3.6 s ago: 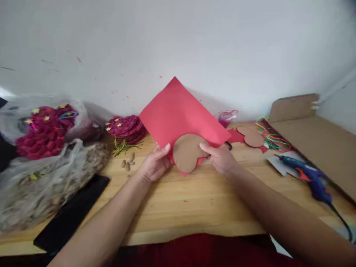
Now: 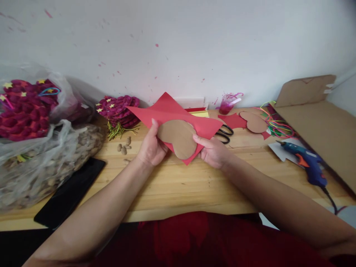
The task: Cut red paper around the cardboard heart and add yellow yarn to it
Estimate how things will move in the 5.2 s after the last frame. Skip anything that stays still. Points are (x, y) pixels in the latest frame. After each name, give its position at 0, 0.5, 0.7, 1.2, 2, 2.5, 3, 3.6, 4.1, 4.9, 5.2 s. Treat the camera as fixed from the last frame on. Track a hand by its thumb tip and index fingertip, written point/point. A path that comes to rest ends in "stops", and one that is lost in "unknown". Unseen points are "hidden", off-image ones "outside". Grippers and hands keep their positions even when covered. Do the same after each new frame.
left hand: (156, 118)/(170, 118) (158, 119)/(168, 120) (157, 119)/(167, 119) (157, 117)/(164, 118) (161, 123)/(168, 121) stops
right hand: (192, 135)/(187, 129) (192, 136)/(185, 133) (192, 135)/(185, 135) (191, 138)/(183, 139) (189, 140)/(182, 143) (188, 141)/(181, 141) (188, 141)/(181, 142) stops

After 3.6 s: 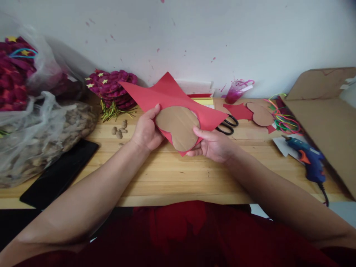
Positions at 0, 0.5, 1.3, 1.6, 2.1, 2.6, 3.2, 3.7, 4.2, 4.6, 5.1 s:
cardboard heart: (179, 126) (179, 126) (180, 126) (180, 126) (181, 125) (182, 125) (182, 124) (182, 125) (184, 123) (186, 122) (190, 119)
left hand: (162, 105)/(169, 102) (162, 104)/(169, 103) (162, 105)/(169, 105) (162, 104)/(168, 105) (162, 104)/(168, 104) (159, 101)/(169, 101) (164, 105)/(168, 104) (165, 108)/(168, 105) (163, 103)/(169, 104) (169, 112)/(171, 108) (175, 122)/(173, 110)
right hand: (190, 128)/(182, 130) (191, 129)/(183, 132) (191, 128)/(183, 131) (191, 128)/(183, 131) (192, 127)/(185, 129) (192, 127)/(186, 129) (191, 127)/(186, 128) (192, 125)/(187, 129) (193, 123)/(189, 126) (195, 122)/(192, 123) (199, 119)/(196, 122)

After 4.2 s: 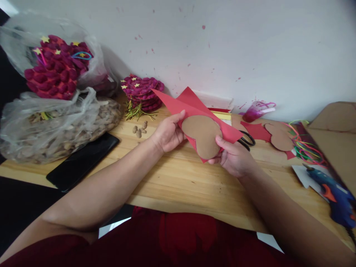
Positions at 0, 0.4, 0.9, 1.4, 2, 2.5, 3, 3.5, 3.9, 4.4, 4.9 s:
red paper sheet: (194, 111) (194, 109) (194, 107) (195, 106) (184, 112) (189, 112) (212, 102) (203, 100) (211, 98) (196, 82) outside
cardboard heart: (203, 134) (205, 133) (209, 131) (210, 131) (202, 135) (203, 134) (203, 127) (202, 131) (195, 125) (187, 113) (178, 61)
black scissors: (246, 139) (246, 139) (246, 139) (246, 139) (246, 139) (246, 139) (246, 139) (246, 139) (246, 139) (235, 137) (244, 125)
left hand: (187, 112)/(193, 114) (191, 122)/(194, 118) (198, 132)/(196, 120) (198, 121)/(198, 121) (205, 123)/(211, 125) (207, 125)/(208, 126) (204, 120)/(203, 120) (205, 127)/(201, 120) (200, 121)/(196, 113) (191, 108)/(184, 101) (174, 52)/(165, 32)
right hand: (212, 135)/(207, 137) (214, 135)/(210, 135) (219, 132)/(214, 135) (220, 132)/(214, 134) (213, 135)/(206, 135) (212, 135)/(209, 142) (225, 133)/(210, 143) (257, 122)/(232, 116) (308, 109)/(252, 108) (239, 144)/(239, 141) (241, 126)/(225, 133)

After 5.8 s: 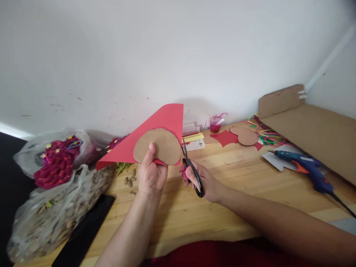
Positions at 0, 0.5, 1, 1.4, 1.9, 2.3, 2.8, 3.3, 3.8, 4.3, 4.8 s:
red paper sheet: (153, 125) (157, 126) (157, 126) (156, 126) (155, 126) (153, 124) (156, 125) (156, 125) (156, 124) (161, 125) (160, 124)
left hand: (152, 143)/(151, 137) (154, 145)/(154, 138) (154, 145)/(153, 138) (154, 145)/(151, 138) (152, 144)/(150, 137) (150, 144)/(149, 137) (155, 144)/(154, 138) (155, 144)/(155, 138) (154, 144)/(153, 137) (159, 144)/(157, 138) (157, 144)/(154, 137)
right hand: (186, 168)/(186, 175) (185, 168)/(185, 179) (184, 168)/(186, 178) (183, 169)/(184, 178) (179, 171)/(187, 178) (180, 172)/(189, 177) (183, 164)/(190, 175) (184, 165)/(191, 176) (184, 165)/(192, 175) (185, 164)/(193, 172) (183, 166)/(195, 173)

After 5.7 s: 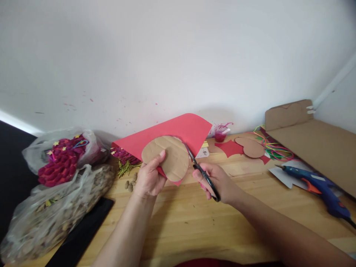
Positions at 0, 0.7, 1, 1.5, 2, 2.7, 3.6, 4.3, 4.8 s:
red paper sheet: (170, 131) (178, 132) (174, 136) (176, 143) (176, 144) (175, 144) (171, 144) (180, 148) (180, 149)
cardboard heart: (167, 156) (171, 159) (166, 163) (168, 170) (166, 170) (166, 171) (164, 170) (172, 176) (172, 176)
black scissors: (200, 169) (203, 169) (200, 172) (198, 176) (198, 174) (198, 174) (199, 172) (203, 174) (203, 175)
left hand: (166, 151)/(162, 144) (170, 154)/(166, 145) (164, 158)/(162, 150) (166, 165)/(165, 156) (166, 165)/(165, 157) (165, 165)/(164, 155) (164, 165)/(164, 156) (172, 171)/(174, 161) (172, 170)/(174, 164)
right hand: (190, 175)/(203, 181) (191, 171)/(203, 179) (189, 178)/(202, 182) (184, 183)/(200, 183) (186, 182)/(203, 183) (187, 182)/(204, 182) (191, 181)/(201, 183) stops

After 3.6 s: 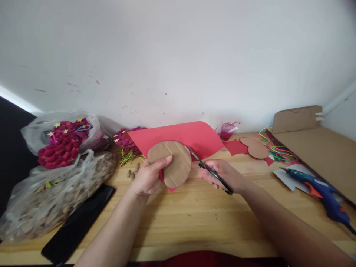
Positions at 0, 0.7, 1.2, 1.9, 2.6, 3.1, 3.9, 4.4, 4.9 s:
red paper sheet: (181, 136) (189, 142) (189, 142) (193, 145) (198, 148) (202, 152) (205, 157) (206, 158) (209, 162)
cardboard heart: (171, 162) (179, 169) (179, 169) (181, 172) (187, 176) (189, 180) (192, 185) (195, 190) (199, 196)
black scissors: (206, 168) (211, 169) (211, 171) (215, 174) (221, 182) (226, 185) (232, 190) (232, 192) (235, 194)
left hand: (173, 157)/(171, 148) (181, 163)/(181, 155) (181, 163)/(182, 157) (182, 166)/(184, 159) (189, 171)/(191, 163) (191, 175)/(193, 167) (194, 181)/(198, 172) (198, 187)/(203, 175) (202, 194)/(209, 182)
right hand: (198, 176)/(206, 178) (199, 177)/(213, 178) (199, 176)/(216, 176) (203, 181)/(222, 182) (208, 184)/(223, 190) (211, 191)/(231, 193) (218, 198)/(239, 200) (218, 202)/(241, 203) (221, 205)/(243, 204)

